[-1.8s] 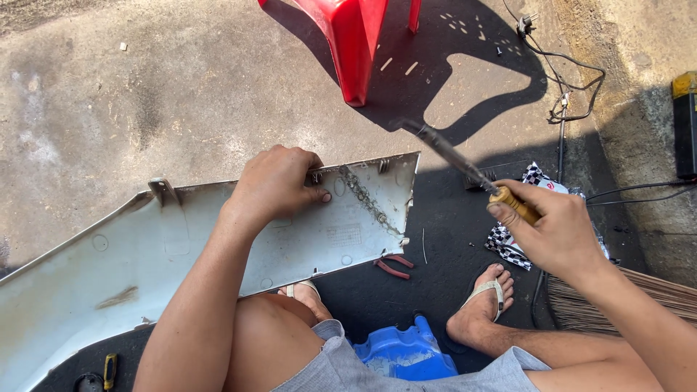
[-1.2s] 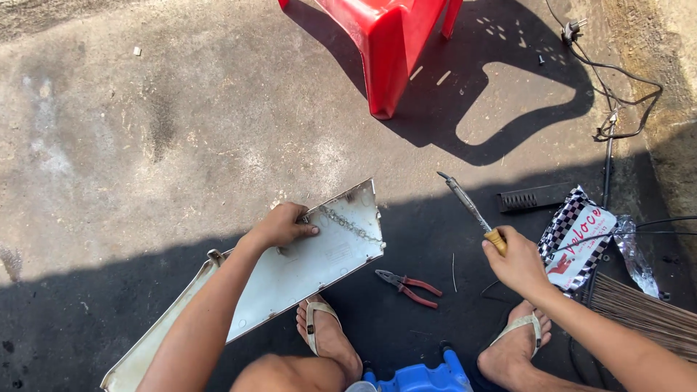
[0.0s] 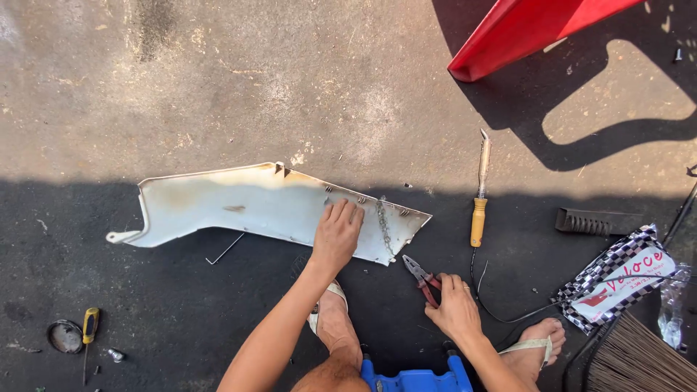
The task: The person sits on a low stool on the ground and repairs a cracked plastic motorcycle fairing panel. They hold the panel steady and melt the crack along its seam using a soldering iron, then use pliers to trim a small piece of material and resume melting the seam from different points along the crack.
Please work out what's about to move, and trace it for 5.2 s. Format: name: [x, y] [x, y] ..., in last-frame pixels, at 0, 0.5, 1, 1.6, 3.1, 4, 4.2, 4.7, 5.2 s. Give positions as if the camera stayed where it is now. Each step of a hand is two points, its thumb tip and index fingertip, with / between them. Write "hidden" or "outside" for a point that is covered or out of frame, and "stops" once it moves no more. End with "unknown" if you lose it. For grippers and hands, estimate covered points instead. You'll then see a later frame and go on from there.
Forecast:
white plastic fairing panel: [261, 205] [274, 196] [293, 208] stops
red-handled pliers: [423, 279] [427, 274] [439, 274] [438, 276] [429, 276] [433, 293] [432, 294] [429, 300] [431, 306]
small metal wire piece: hidden hidden hidden hidden [388, 243] [401, 266] [399, 265] [395, 271] [393, 273]
left hand: [357, 222]/[358, 207] [337, 168]/[337, 169] [374, 280]/[376, 279] [377, 271]/[378, 266] [391, 251]/[387, 243] [402, 273]/[399, 268] [400, 275]/[396, 268] [393, 275]/[389, 272] [392, 277]/[385, 276]
right hand: [432, 306]/[443, 276] [432, 299]/[440, 278] [443, 294]/[439, 281] [436, 293]/[437, 286] [436, 288]/[424, 251] [432, 299]/[421, 268] [432, 308]/[419, 269] [435, 333]/[410, 290] [432, 337]/[407, 293]

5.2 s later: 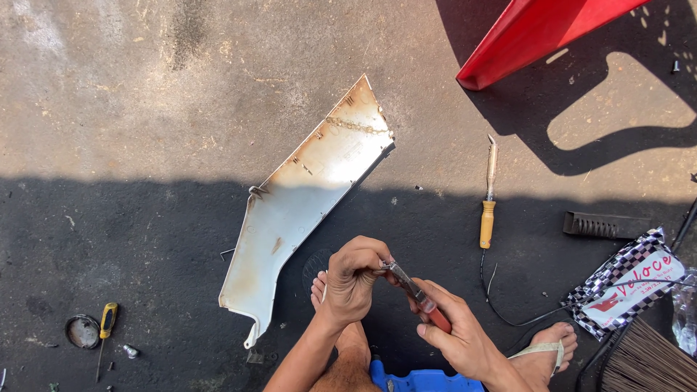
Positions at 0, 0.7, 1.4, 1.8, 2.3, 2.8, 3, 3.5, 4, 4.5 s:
red-handled pliers: [420, 296] [418, 302] [429, 296] [433, 298] [432, 284] [426, 254] [431, 260] [417, 277] [419, 278] [419, 293]
small metal wire piece: [387, 264] [387, 267] [389, 272] [395, 275] [380, 250] [376, 243] [379, 240] [388, 246] [389, 251] [389, 264]
left hand: [385, 268]/[378, 266] [390, 270]/[383, 272] [384, 279]/[389, 274] [393, 279]/[395, 275] [377, 255]/[379, 248] [373, 245]/[373, 246] [377, 245]/[379, 241] [387, 251]/[389, 245] [387, 257]/[386, 252] [386, 264]/[387, 259]
right hand: [422, 329]/[400, 287] [420, 337]/[396, 293] [437, 309]/[431, 270] [440, 310]/[427, 271] [425, 315]/[409, 279] [422, 271]/[421, 259] [425, 283]/[424, 260] [422, 295]/[422, 250] [427, 293]/[421, 251] [425, 304]/[417, 264]

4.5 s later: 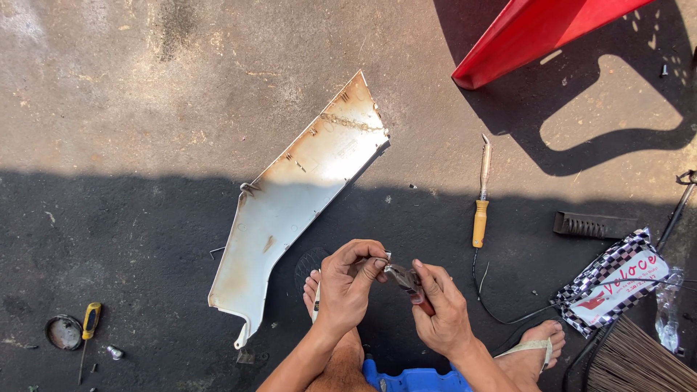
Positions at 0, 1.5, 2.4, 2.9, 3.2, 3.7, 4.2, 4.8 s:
red-handled pliers: [415, 290] [432, 288] [433, 280] [426, 263] [417, 276] [423, 280] stops
small metal wire piece: [388, 261] [397, 269] [384, 247] [385, 246] [389, 249] [392, 256] [396, 262] [400, 258]
left hand: [385, 262]/[387, 256] [393, 275]/[395, 272] [382, 248]/[383, 243] [383, 251]/[383, 247] [388, 255]/[388, 246] [391, 261]/[390, 254] [394, 266]/[394, 263] [397, 261]/[399, 258]
right hand: [420, 301]/[414, 261] [436, 293]/[425, 262] [427, 304]/[421, 264] [425, 290]/[425, 245] [424, 295]/[415, 253] [430, 295]/[419, 255] [434, 294]/[421, 262] [434, 299]/[422, 262]

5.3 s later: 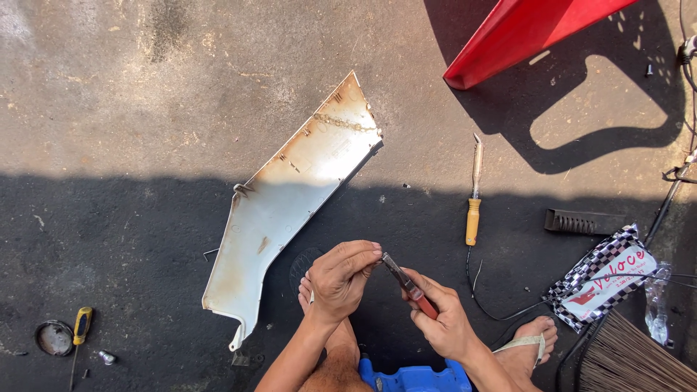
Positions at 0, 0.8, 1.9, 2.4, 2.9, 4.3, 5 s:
white plastic fairing panel: [283, 196] [283, 196] [283, 196] [283, 196] [283, 196] [278, 191] [214, 247]
red-handled pliers: [412, 287] [416, 292] [417, 305] [420, 302] [421, 300] [420, 280] [420, 280]
small metal wire piece: [382, 257] [378, 266] [377, 284] [378, 282] [383, 277] hidden hidden
left hand: [378, 260]/[380, 254] [375, 268]/[375, 265] [378, 281]/[371, 284] [376, 278]/[372, 281] [376, 277]/[368, 280] [323, 202]/[321, 194] [293, 271]/[302, 256]
right hand: [417, 315]/[399, 271] [423, 314]/[399, 271] [420, 319]/[398, 282] [427, 319]/[402, 279] [430, 331]/[401, 286] [406, 211]/[407, 207] [421, 209]/[420, 208]

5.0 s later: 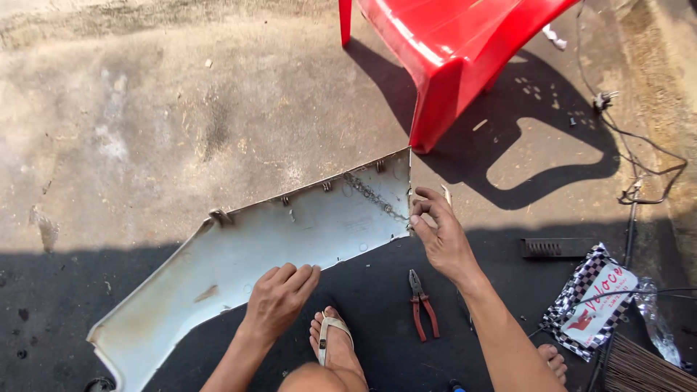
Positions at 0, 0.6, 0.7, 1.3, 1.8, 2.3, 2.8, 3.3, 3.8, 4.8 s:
white plastic fairing panel: [245, 256] [48, 208] [42, 228] outside [40, 136] [10, 156] [14, 148] outside outside [43, 139]
left hand: [308, 280]/[316, 266] outside/[277, 289] [362, 343]/[353, 307] [373, 316]/[346, 280] [363, 298]/[335, 271] [367, 313]/[341, 284] [378, 312]/[355, 286] [370, 307]/[343, 273] [374, 301]/[347, 272] [376, 316]/[358, 280]
right hand: [410, 218]/[410, 219] [463, 310]/[454, 298] [452, 333]/[442, 313] [463, 389]/[457, 362] outside/[452, 376] [466, 390]/[459, 382] [456, 368]/[457, 359] [525, 237]/[530, 231] [468, 359]/[469, 355] [463, 374]/[466, 363]

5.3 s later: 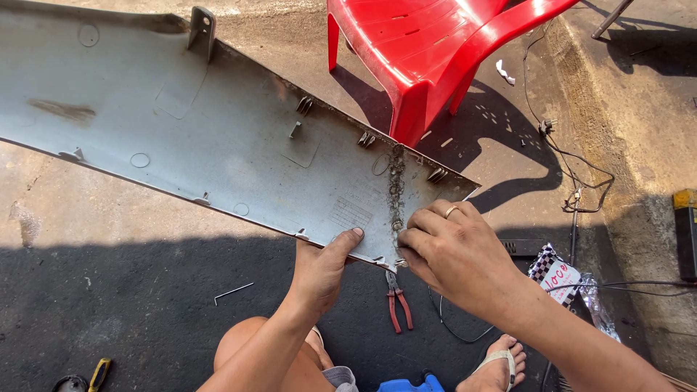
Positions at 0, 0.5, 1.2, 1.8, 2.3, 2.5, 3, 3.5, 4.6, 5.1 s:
white plastic fairing panel: [180, 120] [188, 115] [181, 113] [186, 113] [215, 110] [212, 108] [221, 98] [216, 98] [206, 107] [211, 106]
soldering iron with yellow handle: hidden hidden [426, 235] [473, 222] [533, 265] [526, 265] [525, 263] [522, 260] [528, 253] [534, 243]
left hand: [359, 234]/[346, 221] [360, 237]/[348, 223] [338, 228]/[330, 212] [345, 217]/[317, 209] [351, 217]/[346, 208] [356, 217]/[350, 210] [362, 220]/[355, 211] [362, 222]/[352, 210] [358, 222]/[343, 208] [357, 221]/[338, 205]
right hand: [406, 252]/[408, 245] [409, 248]/[409, 243] [418, 257]/[430, 252] [467, 247]/[469, 241] [545, 288]/[549, 254] [532, 281]/[532, 251] [527, 276]/[526, 247] [527, 277]/[526, 247] [529, 272]/[528, 246] [536, 276]/[546, 245]

